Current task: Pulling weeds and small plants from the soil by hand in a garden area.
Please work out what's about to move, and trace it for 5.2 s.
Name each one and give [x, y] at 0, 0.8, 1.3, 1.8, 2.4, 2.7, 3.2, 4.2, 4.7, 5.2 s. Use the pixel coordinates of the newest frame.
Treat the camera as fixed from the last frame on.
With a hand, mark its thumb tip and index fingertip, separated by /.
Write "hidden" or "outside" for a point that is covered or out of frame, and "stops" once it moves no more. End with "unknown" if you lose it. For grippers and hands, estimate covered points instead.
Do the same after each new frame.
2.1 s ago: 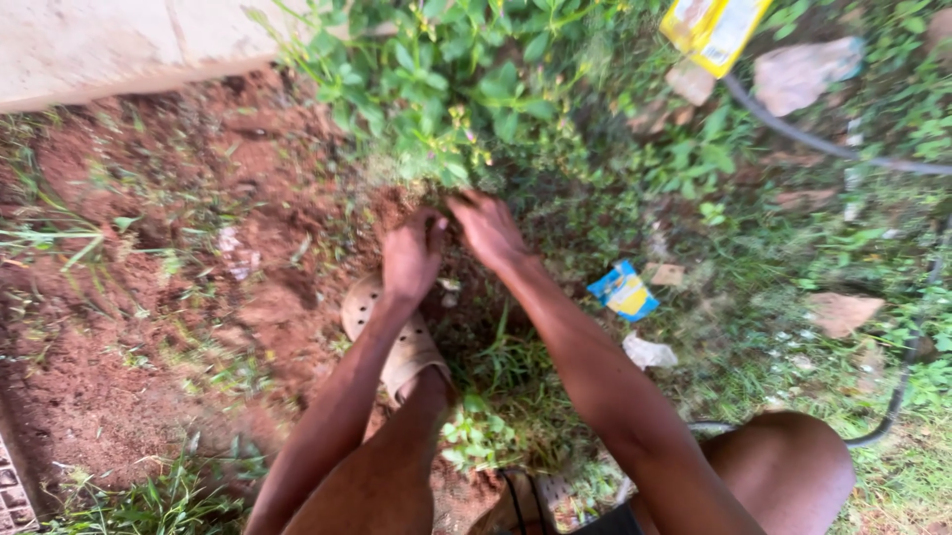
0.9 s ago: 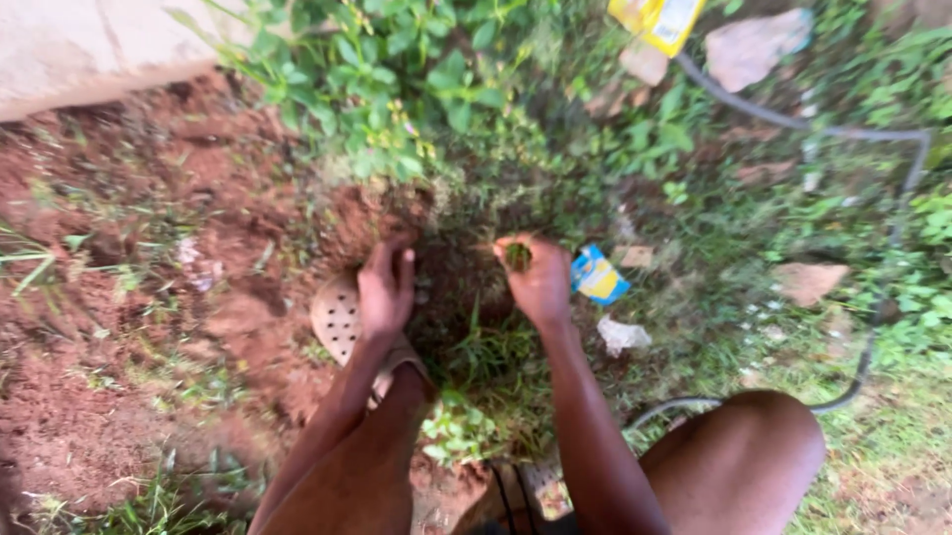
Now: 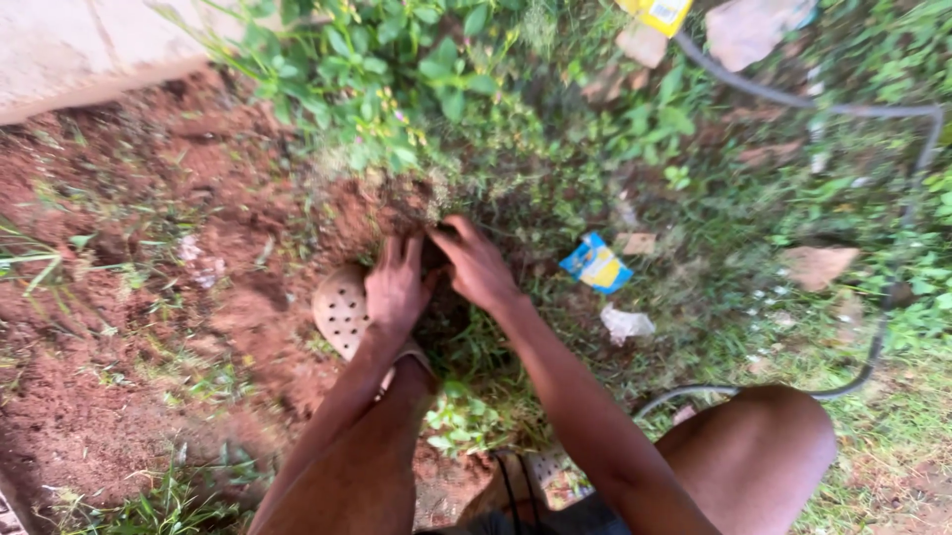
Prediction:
weed clump with soil-covered roots: hidden hidden hidden hidden hidden hidden [433, 245] [469, 266] [495, 330] hidden
left hand: [435, 275]/[416, 233] [434, 255]/[417, 222] [419, 239]/[423, 228] [416, 232]/[414, 218] [413, 237]/[415, 232] [420, 241]/[419, 238] [420, 249]/[425, 245] [398, 261]/[401, 241] [397, 267]/[369, 226] [368, 276]/[387, 257]
right hand: [460, 270]/[432, 224] [438, 235]/[436, 226] [458, 235]/[458, 225] [430, 250]/[429, 216] [436, 241]/[430, 233] [438, 241]/[431, 234] [441, 251]/[434, 241] [463, 275]/[458, 266] [509, 351]/[492, 327] [432, 286]/[427, 259]

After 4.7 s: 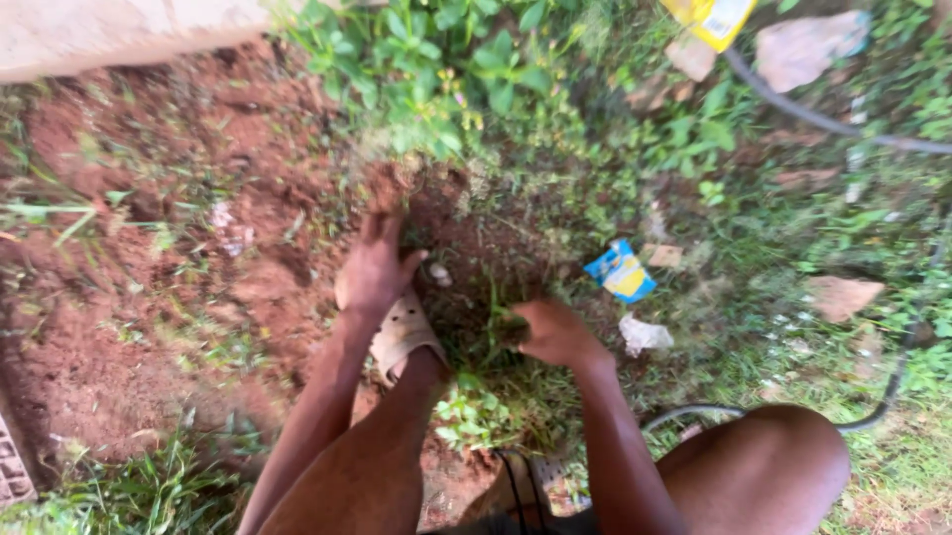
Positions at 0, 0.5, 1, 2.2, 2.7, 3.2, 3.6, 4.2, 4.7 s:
small weed with roots: hidden hidden hidden hidden hidden hidden [496, 221] [550, 221] [552, 265]
left hand: [423, 252]/[400, 206] [392, 256]/[412, 240] [384, 231]/[395, 221] [464, 258]/[459, 244] stops
right hand: [522, 349]/[508, 323] [455, 274]/[454, 247] [408, 248]/[404, 224] [490, 337]/[493, 335] [502, 248]/[511, 212] [493, 215]/[490, 204] [496, 214]/[489, 208] [539, 218]/[544, 210] [550, 272]/[551, 264]

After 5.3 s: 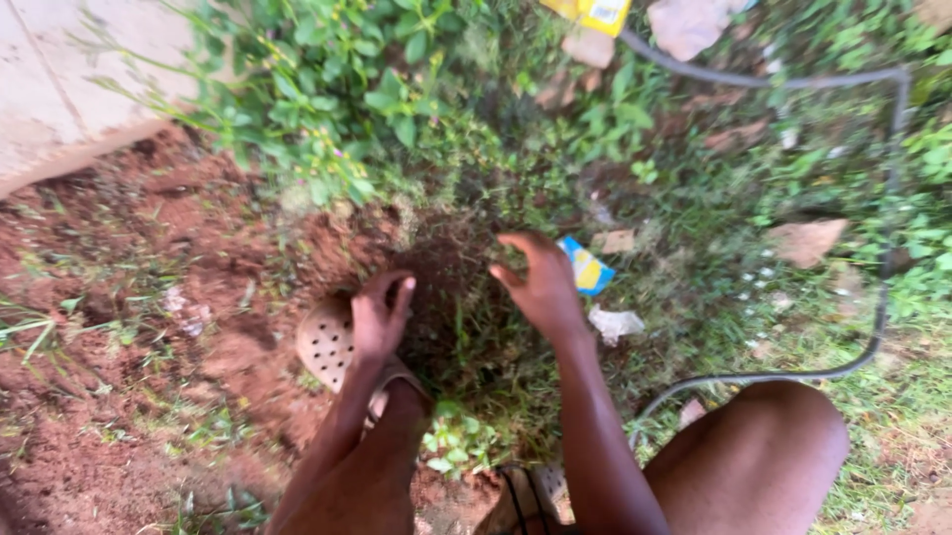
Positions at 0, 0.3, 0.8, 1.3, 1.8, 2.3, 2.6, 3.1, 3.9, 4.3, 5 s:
grass tuft with roots: hidden hidden [494, 199] [514, 236] [464, 319] hidden hidden hidden hidden hidden hidden
small weed with muddy roots: hidden hidden hidden hidden hidden hidden hidden [529, 242] [525, 248] [527, 245] [501, 244]
right hand: [488, 274]/[500, 238] [478, 237]/[468, 199] [489, 196]/[483, 188] [507, 228]/[510, 219] [488, 340]/[483, 331] [501, 280]/[517, 243] [501, 252]/[500, 220] [520, 236]/[523, 230] [526, 252]/[524, 245] [527, 244]/[520, 236] [507, 248]/[510, 238]

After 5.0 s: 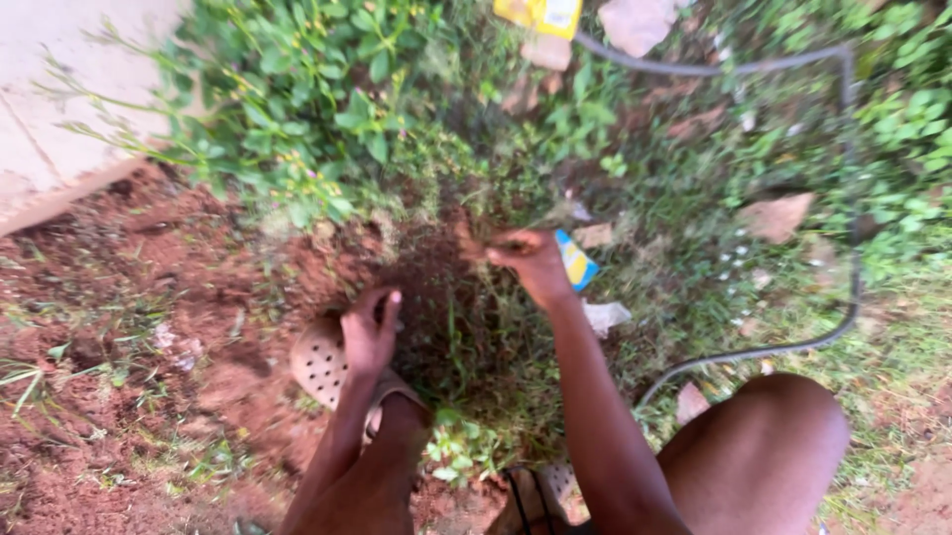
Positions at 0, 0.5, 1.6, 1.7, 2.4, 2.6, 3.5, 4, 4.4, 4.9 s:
small weed with muddy roots: [482, 248] [499, 263] hidden hidden hidden hidden hidden hidden hidden hidden
leafy green sprig: hidden hidden hidden hidden hidden hidden hidden [431, 226] [477, 223] [401, 214]
left hand: [396, 293]/[390, 287] [395, 292]/[391, 285] [393, 298]/[390, 290] [393, 300]/[390, 291] [405, 250]/[401, 241] [403, 252]/[397, 244] [387, 251]/[381, 231] [402, 244]/[412, 243] [401, 225]/[415, 215] [393, 257]/[387, 238]
right hand: [488, 251]/[491, 241] [491, 262]/[491, 254] [495, 322]/[498, 293] [489, 296]/[497, 265] [419, 206]/[406, 183] [426, 208]/[404, 181] [411, 238]/[418, 232] [436, 242]/[446, 233] [512, 219]/[501, 212] [404, 255]/[402, 248]

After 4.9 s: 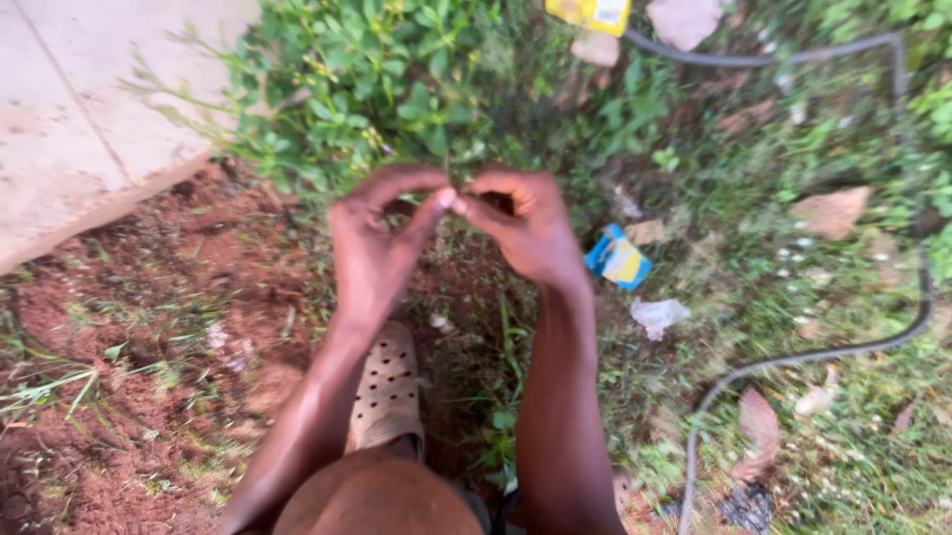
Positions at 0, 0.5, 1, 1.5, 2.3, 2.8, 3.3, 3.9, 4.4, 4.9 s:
leafy green sprig: [449, 175] [76, 87] [38, 147] stops
thin curved green stem: hidden hidden hidden hidden hidden hidden [447, 209] [499, 197] [456, 220] outside
left hand: [448, 197]/[444, 178] [61, 132]/[67, 140] [153, 251]/[175, 249] [449, 242]/[451, 227] [411, 241]/[406, 211] [421, 266]/[427, 245] [421, 266]/[431, 251] [436, 246]/[436, 224] [412, 250]/[409, 237] [18, 205]/[22, 201]
right hand: [455, 204]/[454, 198] [455, 191]/[450, 166] [530, 171]/[528, 155] [490, 210]/[493, 198] [445, 212]/[443, 187] [433, 199]/[441, 186] [435, 207]/[433, 203] [481, 202]/[475, 196] [437, 228]/[430, 215] [387, 250]/[371, 224]

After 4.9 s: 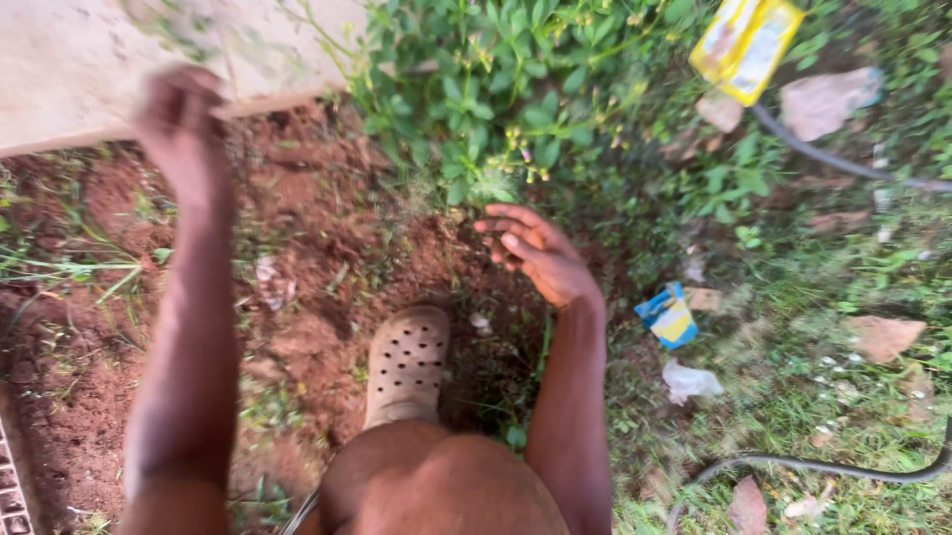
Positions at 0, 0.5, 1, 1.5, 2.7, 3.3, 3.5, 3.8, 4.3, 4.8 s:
thin curved green stem: [186, 68] [156, 22] [156, 22] [156, 22] [156, 22] [156, 22] [156, 22] [156, 22] hidden hidden
pale green leafy weed: hidden hidden hidden hidden hidden [432, 248] [377, 273] [245, 131] [153, 29] [146, 34]
left hand: [204, 87]/[211, 84] [273, 110]/[277, 99] [470, 211]/[468, 188] [455, 209]/[467, 181] [422, 220]/[410, 184] [382, 268]/[375, 241] [396, 285]/[388, 249] [421, 284]/[416, 268] [391, 248]/[390, 230] [409, 275]/[406, 252]
right hand: [504, 237]/[492, 208] [512, 230]/[502, 207] [538, 228]/[538, 214] [542, 219]/[545, 199] [522, 224]/[518, 217] [488, 278]/[489, 279] [418, 243]/[413, 245] [308, 154]/[304, 153] [242, 71]/[247, 65] [392, 267]/[381, 254]

